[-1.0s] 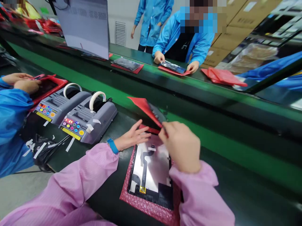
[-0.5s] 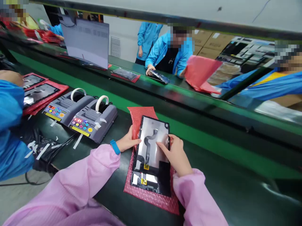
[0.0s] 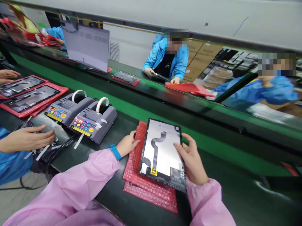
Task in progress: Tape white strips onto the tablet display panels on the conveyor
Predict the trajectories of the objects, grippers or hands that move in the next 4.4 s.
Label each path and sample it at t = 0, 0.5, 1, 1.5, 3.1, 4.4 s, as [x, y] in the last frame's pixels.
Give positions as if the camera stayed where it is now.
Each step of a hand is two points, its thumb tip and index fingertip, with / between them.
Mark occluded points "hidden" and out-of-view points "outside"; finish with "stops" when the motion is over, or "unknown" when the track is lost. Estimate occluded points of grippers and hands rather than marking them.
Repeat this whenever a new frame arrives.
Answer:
tablet display panel with flex cable: [163, 153] [151, 156] stops
white tape strip: [79, 141] [79, 141] [79, 142] [39, 121] [141, 143] [150, 140]
left hand: [140, 141]/[138, 133] [130, 140]/[130, 135] [78, 147]/[79, 147] [52, 123]/[42, 126] [133, 153]/[143, 152] [149, 151]/[153, 147]
right hand: [176, 143]/[182, 134] [166, 146]/[171, 139] [169, 147]/[169, 144] [169, 146]/[168, 143] [141, 142]/[143, 146] unknown

